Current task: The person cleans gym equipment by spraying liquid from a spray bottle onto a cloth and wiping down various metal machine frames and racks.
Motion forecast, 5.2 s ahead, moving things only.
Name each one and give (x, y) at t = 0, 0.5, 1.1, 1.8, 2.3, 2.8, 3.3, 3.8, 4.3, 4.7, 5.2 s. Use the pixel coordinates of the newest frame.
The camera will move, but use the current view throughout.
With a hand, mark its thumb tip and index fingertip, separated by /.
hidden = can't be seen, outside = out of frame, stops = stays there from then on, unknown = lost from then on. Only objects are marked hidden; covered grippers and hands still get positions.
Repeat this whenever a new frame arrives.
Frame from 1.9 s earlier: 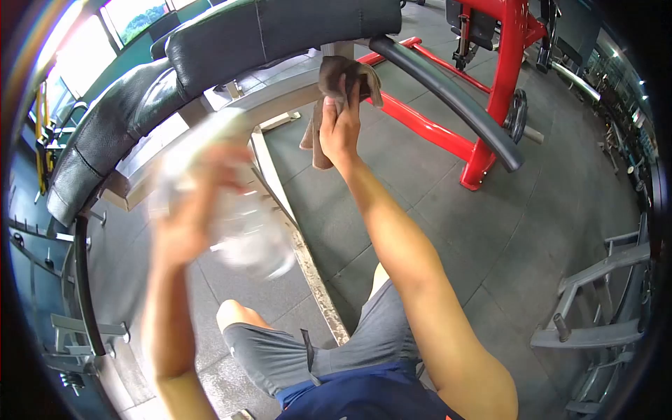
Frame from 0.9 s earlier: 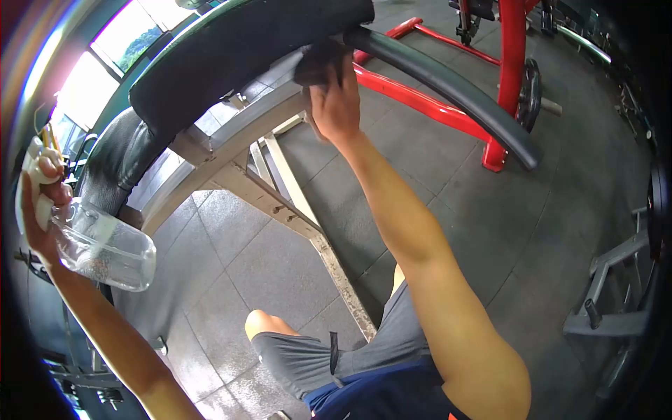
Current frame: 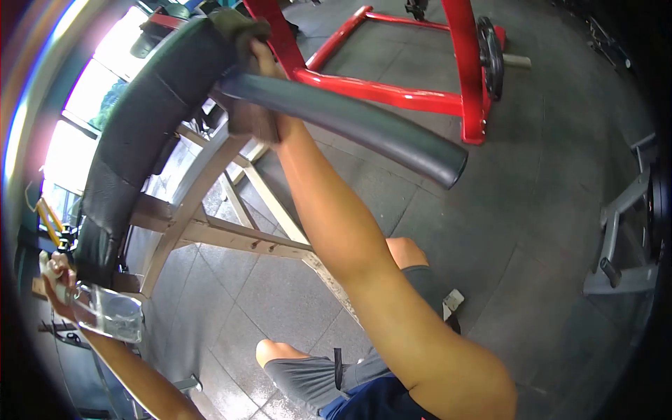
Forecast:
clear spray bottle: (99, 308) (101, 303) (107, 297) (111, 300) (110, 306) (111, 305) (110, 295) (190, 304) (174, 341) (189, 370) (295, 351)
brown cleaning cloth: (248, 68) (190, 183) (228, 158) (189, 206) (179, 200) (261, 144) (165, 230) (177, 215) (179, 214) (148, 294) (140, 286)
left hand: (44, 270)/(50, 254) (45, 272)/(58, 265) (59, 283)/(50, 267) (50, 281)/(55, 261) (51, 284)/(58, 273) (57, 281)/(55, 261) (65, 282)/(47, 271) (156, 267)/(163, 258) (143, 312)/(149, 315) (180, 359)/(180, 358) (294, 343)/(292, 342)
right hand: (247, 56)/(241, 53) (171, 187)/(170, 165) (213, 184)/(211, 157) (155, 184)/(149, 165) (161, 238)/(152, 221) (265, 120)/(260, 108) (149, 250)/(151, 217) (159, 219)/(161, 200) (164, 217)/(164, 193) (144, 306)/(129, 280) (145, 297)/(124, 297)

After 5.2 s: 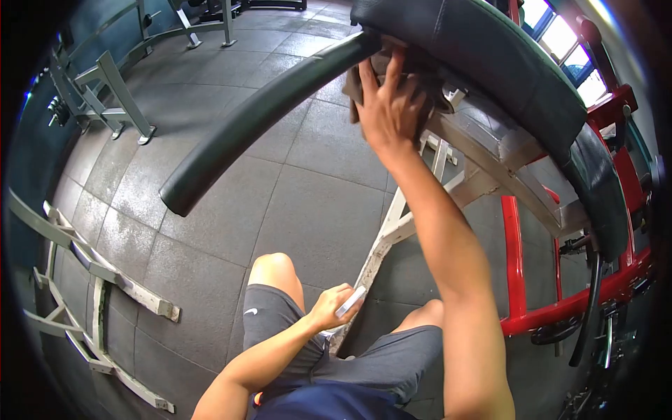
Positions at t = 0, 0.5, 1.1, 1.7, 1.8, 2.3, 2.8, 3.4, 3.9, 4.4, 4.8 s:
clear spray bottle: (346, 308) (361, 313) (361, 309) (370, 313) (371, 314) (368, 316) (373, 320) (365, 319) (349, 330) (333, 340) (357, 328)
brown cleaning cloth: (399, 92) (377, 114) (464, 140) (462, 147) (446, 129) (458, 139) (391, 81) (360, 94) (373, 109) (378, 151) (434, 108)
left hand: (360, 304)/(356, 300) (373, 312)/(367, 308) (372, 310)/(365, 306) (378, 315)/(371, 310) (380, 315)/(373, 310) (377, 317)/(369, 312) (383, 322)/(376, 317) (375, 321)/(368, 315) (353, 329)/(363, 312) (339, 339)/(351, 319) (370, 325)/(366, 318)
right hand: (367, 92)/(366, 54) (358, 73)/(392, 81) (453, 155)/(467, 124) (458, 173)/(470, 132) (453, 133)/(459, 106) (433, 159)/(463, 125) (369, 98)/(357, 69) (392, 79)/(419, 57) (354, 88)/(377, 73) (376, 148)/(406, 140) (404, 122)/(413, 96)

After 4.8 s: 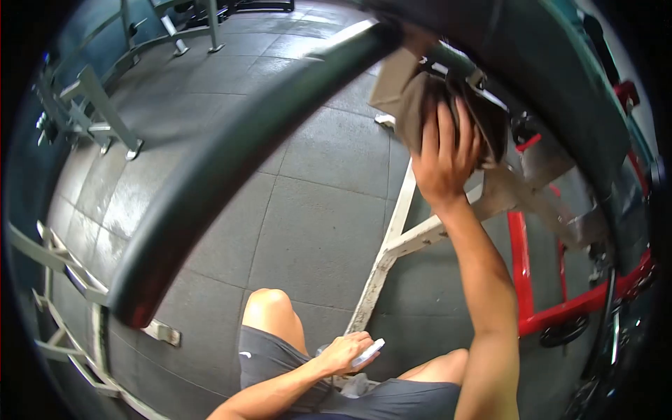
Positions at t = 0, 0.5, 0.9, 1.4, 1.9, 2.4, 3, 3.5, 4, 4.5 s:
clear spray bottle: (362, 359) (380, 356) (380, 345) (372, 337) (372, 334) (379, 340) (392, 349) (379, 344) (382, 353) (375, 346)
brown cleaning cloth: (449, 118) (349, 128) (379, 121) (406, 122) (400, 131) (405, 125) (379, 92) (397, 123) (498, 155) (497, 160)
left hand: (376, 355)/(372, 348) (390, 356)/(384, 348) (390, 346)/(386, 338) (384, 339)/(378, 331) (386, 334)/(378, 330) (391, 343)/(385, 337) (402, 350)/(394, 344) (390, 347)/(383, 341) (391, 356)/(387, 349) (391, 344)/(386, 340)
right hand: (412, 134)/(425, 103) (339, 58)/(333, 46) (339, 79)/(346, 77) (392, 160)/(385, 89) (381, 121)/(410, 98) (366, 133)/(369, 76) (361, 94)/(344, 75) (368, 115)/(394, 80) (482, 179)/(482, 139) (482, 195)/(481, 168)

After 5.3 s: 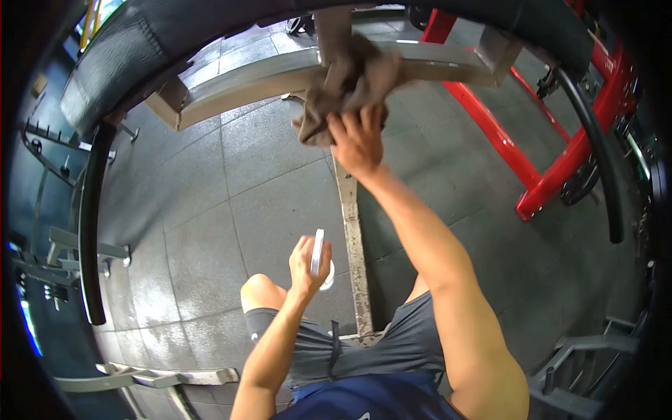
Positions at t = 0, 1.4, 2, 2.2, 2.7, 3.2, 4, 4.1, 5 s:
clear spray bottle: (322, 265) (327, 306) (340, 299) (341, 297) (332, 295) (331, 292) (325, 296) (324, 294) (331, 303)
brown cleaning cloth: (344, 92) (384, 90) (345, 86) (333, 76) (358, 164) (313, 107) (329, 156) (334, 210) (395, 102)
left hand: (327, 245)/(323, 248) (331, 285)/(327, 286) (345, 278)/(342, 280) (346, 278)/(344, 278) (339, 285)/(338, 281) (341, 285)/(336, 282) (333, 288)/(330, 281) (332, 288)/(328, 281) (341, 289)/(338, 287)
right hand: (334, 135)/(323, 110) (355, 81)/(355, 54) (317, 61)/(344, 36) (321, 38)/(345, 12) (340, 185)/(340, 168) (323, 143)/(313, 120) (332, 192)/(331, 173) (333, 220)/(344, 215) (392, 121)/(409, 106)

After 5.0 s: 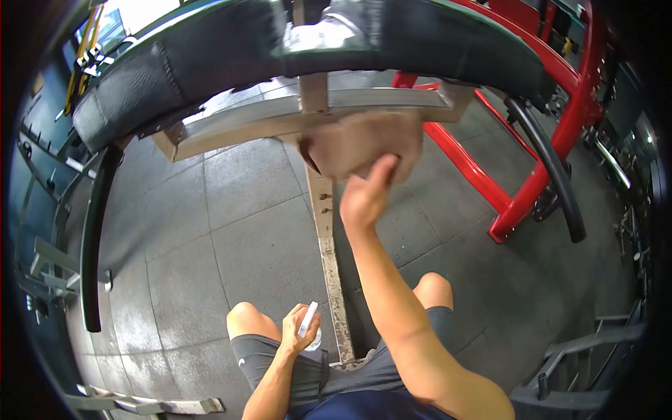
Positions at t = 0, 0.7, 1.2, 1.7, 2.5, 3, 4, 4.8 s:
clear spray bottle: (310, 331) (319, 333) (316, 335) outside hidden hidden hidden hidden
brown cleaning cloth: (362, 145) (345, 117) (409, 129) (391, 247) hidden hidden hidden hidden
left hand: (318, 318)/(315, 316) (329, 313)/(325, 314) (324, 319)/(321, 319) outside/(317, 411) unknown
right hand: (359, 162)/(376, 147) (312, 138)/(336, 90) (386, 117)/(399, 90) (399, 215)/(407, 216) unknown

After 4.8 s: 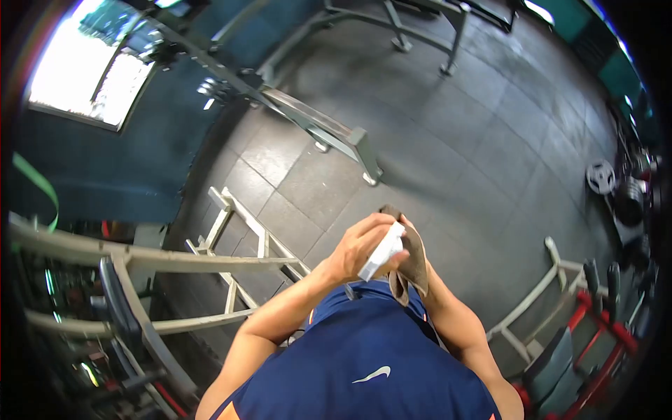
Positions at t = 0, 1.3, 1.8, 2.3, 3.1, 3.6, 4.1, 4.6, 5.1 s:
clear spray bottle: (380, 255) (360, 194) (325, 164) (303, 141) (314, 145) (323, 143) (335, 142) (317, 134) (323, 144)
brown cleaning cloth: (410, 257) (380, 168) (368, 142) (367, 143) (370, 141) (365, 144) (355, 170) (372, 142) (368, 154)
left hand: (403, 247)/(402, 232) (360, 193)/(360, 189) (326, 168)/(327, 163) (303, 146)/(305, 141) (314, 147)/(315, 144) (321, 145)/(324, 141) (333, 141)/(336, 136) (321, 143)/(324, 139) (320, 144)/(323, 139)
right hand: (401, 221)/(384, 227) (395, 157)/(383, 164) (369, 142)/(373, 145) (365, 132)/(365, 144) (361, 132)/(361, 143) (355, 133)/(357, 140) (368, 165)/(359, 167) (361, 127)/(372, 143) (358, 144)/(365, 147)

